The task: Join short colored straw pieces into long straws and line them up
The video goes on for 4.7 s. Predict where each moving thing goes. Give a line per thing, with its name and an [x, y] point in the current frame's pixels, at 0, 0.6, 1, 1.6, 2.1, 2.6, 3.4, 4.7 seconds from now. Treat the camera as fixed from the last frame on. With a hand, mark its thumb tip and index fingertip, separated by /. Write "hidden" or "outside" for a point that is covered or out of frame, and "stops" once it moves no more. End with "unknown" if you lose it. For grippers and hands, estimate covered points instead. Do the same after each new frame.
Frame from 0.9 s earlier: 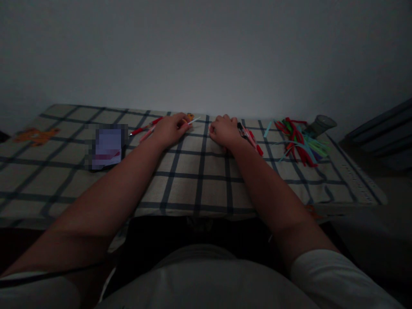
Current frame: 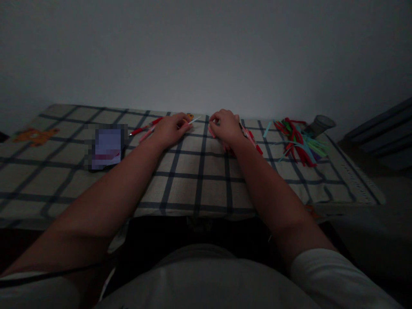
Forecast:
thin white straw: [194, 120] [196, 120] [198, 122] [199, 121] [204, 115] [208, 130] [206, 134] [200, 139]
right hand: [211, 121]/[208, 124] [195, 122]/[195, 124] [196, 123]/[197, 124] [192, 119]/[200, 122] [200, 104]/[207, 111] [201, 121]/[205, 123] [206, 130]/[203, 128] [200, 141]/[198, 140]

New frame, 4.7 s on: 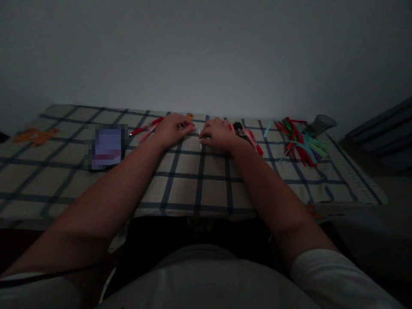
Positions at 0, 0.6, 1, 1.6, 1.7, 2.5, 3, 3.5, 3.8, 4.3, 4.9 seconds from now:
left hand: [194, 129]/[191, 129] [193, 128]/[191, 128] [194, 129]/[191, 129] [195, 128]/[191, 127] [195, 128]/[192, 127] [198, 128]/[198, 124] [200, 130]/[202, 123] [200, 129]/[201, 127] [196, 129]/[197, 127] stops
right hand: [200, 141]/[199, 140] [203, 140]/[202, 137] [205, 139]/[204, 137] [207, 131]/[203, 132] [209, 128]/[204, 130] [196, 127]/[196, 122] [193, 128]/[196, 126] [195, 127]/[196, 124] [199, 127]/[198, 128] [201, 139]/[201, 139] [205, 139]/[201, 141]

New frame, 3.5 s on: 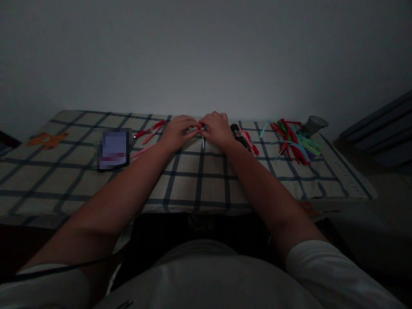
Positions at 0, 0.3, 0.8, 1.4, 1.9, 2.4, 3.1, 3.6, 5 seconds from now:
thin white straw: [203, 140] [203, 140] [203, 140] [204, 140] [204, 140] [204, 139] [202, 137] hidden [206, 119]
right hand: [195, 129]/[195, 126] [199, 129]/[198, 130] [200, 141]/[200, 141] [204, 140]/[201, 142] [205, 142]/[200, 140] [205, 142]/[201, 136] [203, 141]/[201, 134] [199, 134]/[201, 136] [201, 115]/[204, 122]

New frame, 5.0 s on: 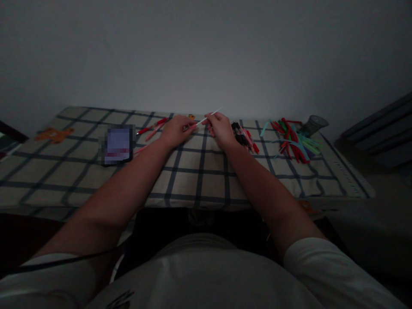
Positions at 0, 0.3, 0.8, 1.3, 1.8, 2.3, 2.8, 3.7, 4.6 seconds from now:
thin white straw: [208, 117] [207, 118] [201, 121] [198, 121] [201, 120] [201, 120] [194, 117] [199, 120] [201, 123]
right hand: [202, 113]/[206, 119] [204, 114]/[205, 120] [196, 123]/[195, 123] [197, 110]/[202, 116] [197, 108]/[203, 116] [198, 110]/[203, 117] [207, 127]/[203, 127] unknown

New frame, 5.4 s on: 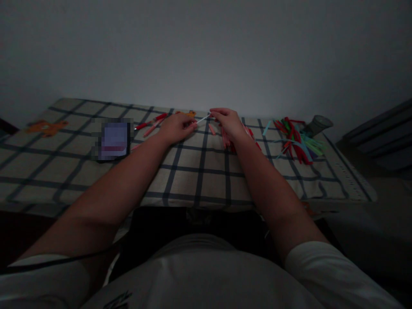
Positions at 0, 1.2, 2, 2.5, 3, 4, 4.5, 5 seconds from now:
pink straw piece: [212, 129] [212, 129] [212, 129] [212, 126] [214, 117] [218, 110] [215, 111] [212, 112]
right hand: [209, 112]/[207, 111] [207, 114]/[206, 113] [203, 118]/[203, 113] [210, 128]/[209, 126] [210, 114]/[210, 117] [208, 108]/[210, 112] [210, 111]/[211, 114] [206, 112]/[208, 115]

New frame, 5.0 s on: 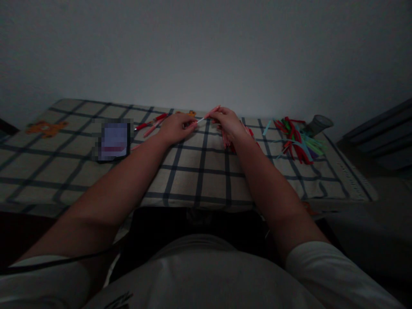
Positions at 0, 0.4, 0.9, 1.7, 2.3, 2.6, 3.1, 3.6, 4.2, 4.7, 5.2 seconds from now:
pink straw piece: [212, 112] [207, 116] [205, 117] [205, 118] [206, 120] [204, 121] [202, 117] [204, 114] [203, 118] [203, 116] [203, 114]
left hand: [196, 126]/[196, 126] [198, 126]/[198, 127] [199, 126]/[199, 127] [200, 125]/[200, 126] [197, 124]/[200, 123] [199, 125]/[202, 122] [197, 122]/[200, 118] stops
right hand: [206, 112]/[208, 115] [204, 117]/[205, 119] [202, 118]/[203, 120] [201, 120]/[203, 121] [200, 119]/[208, 120] [199, 115]/[205, 123] [196, 110]/[204, 120] [201, 110]/[205, 113] [202, 111]/[210, 118] [199, 105]/[207, 119] [204, 112]/[205, 113]

